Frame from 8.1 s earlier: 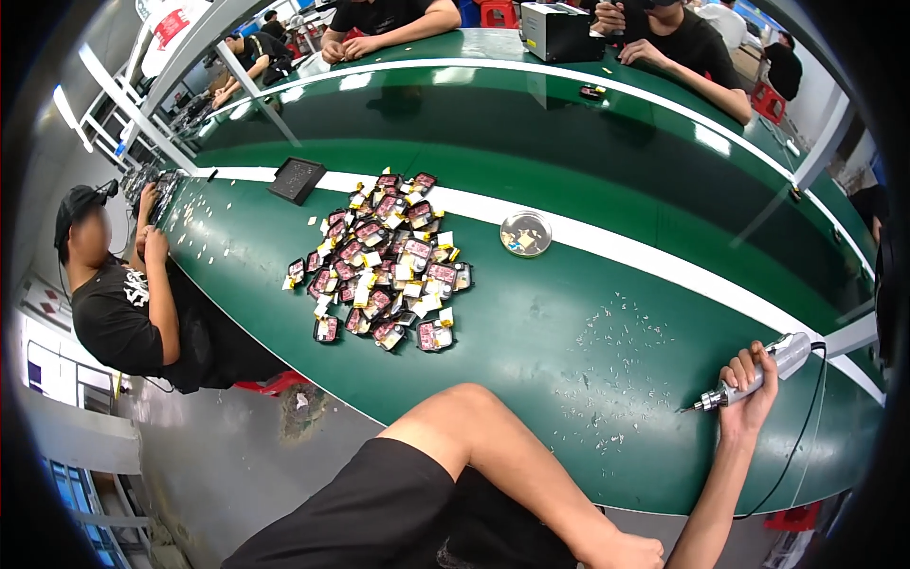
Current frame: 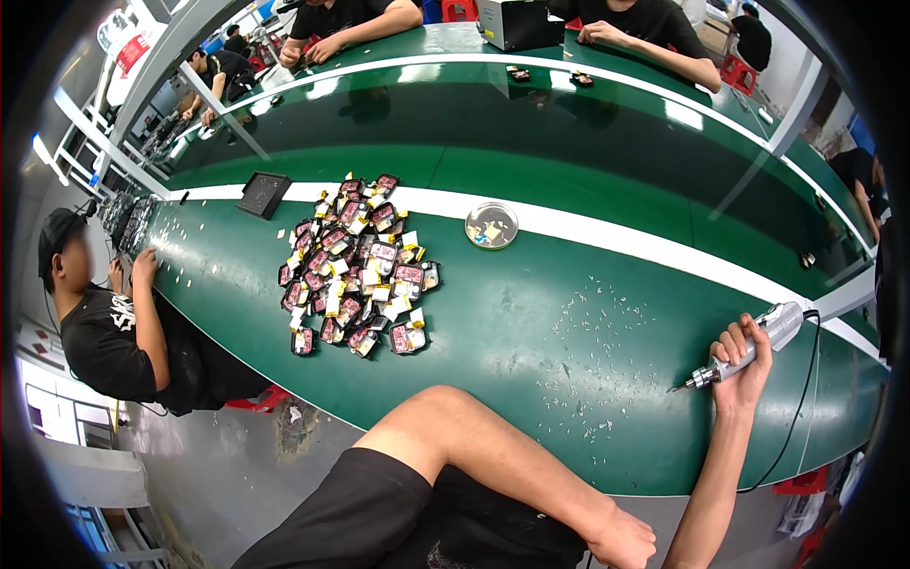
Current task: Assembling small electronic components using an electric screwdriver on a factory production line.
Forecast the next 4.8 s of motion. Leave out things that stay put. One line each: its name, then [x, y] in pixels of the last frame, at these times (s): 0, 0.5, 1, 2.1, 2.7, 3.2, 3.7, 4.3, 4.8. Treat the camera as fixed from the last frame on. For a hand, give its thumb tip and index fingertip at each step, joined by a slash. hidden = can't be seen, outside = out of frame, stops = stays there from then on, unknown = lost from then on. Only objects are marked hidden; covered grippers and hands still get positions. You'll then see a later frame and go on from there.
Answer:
left hand: [610, 566]/[616, 560] [610, 566]/[616, 559] outside/[615, 561] [608, 568]/[616, 561] outside/[615, 560] [606, 566]/[613, 557] outside/[616, 557] outside/[641, 568] [737, 229]/[744, 208]

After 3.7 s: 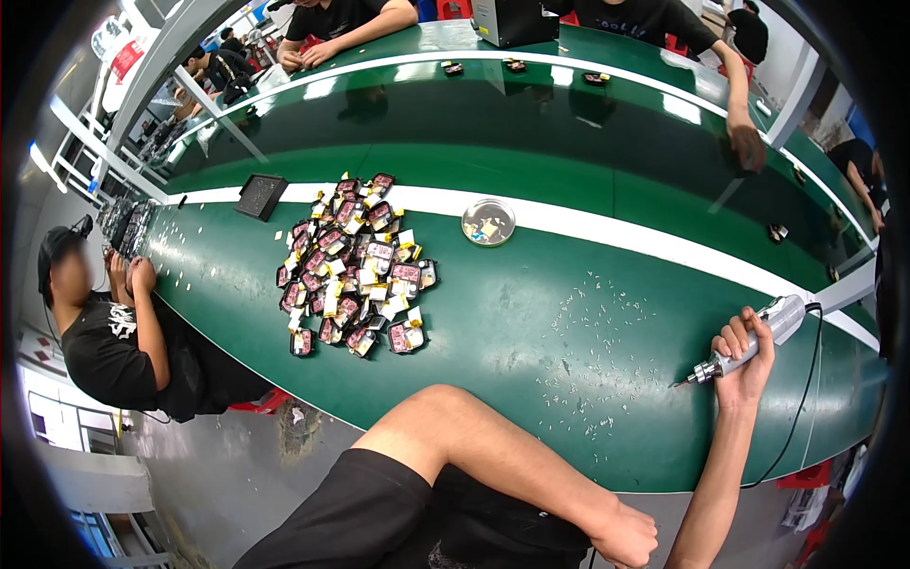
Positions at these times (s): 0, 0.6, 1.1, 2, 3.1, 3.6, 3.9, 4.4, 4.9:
silver electric screwdriver: [755, 337] [754, 337] [756, 327] [789, 396] [702, 504] [703, 503] [750, 510] [746, 485] [744, 477]
small black and pink electronic component: [778, 232] [778, 232] [778, 232] [738, 388] [699, 463] [695, 467] [691, 470] stops
left hand: outside/[620, 554] outside/[646, 566] [738, 222]/[745, 200] [700, 371]/[731, 363] [650, 467]/[677, 452] [640, 471]/[673, 457] stops
right hand: [759, 316]/[750, 315] [756, 314]/[745, 314] [757, 304]/[746, 304] [791, 372]/[784, 372] [687, 491]/[685, 483] [693, 489]/[688, 481] [770, 505]/[759, 498] [779, 483]/[770, 470] [773, 462]/[754, 468]

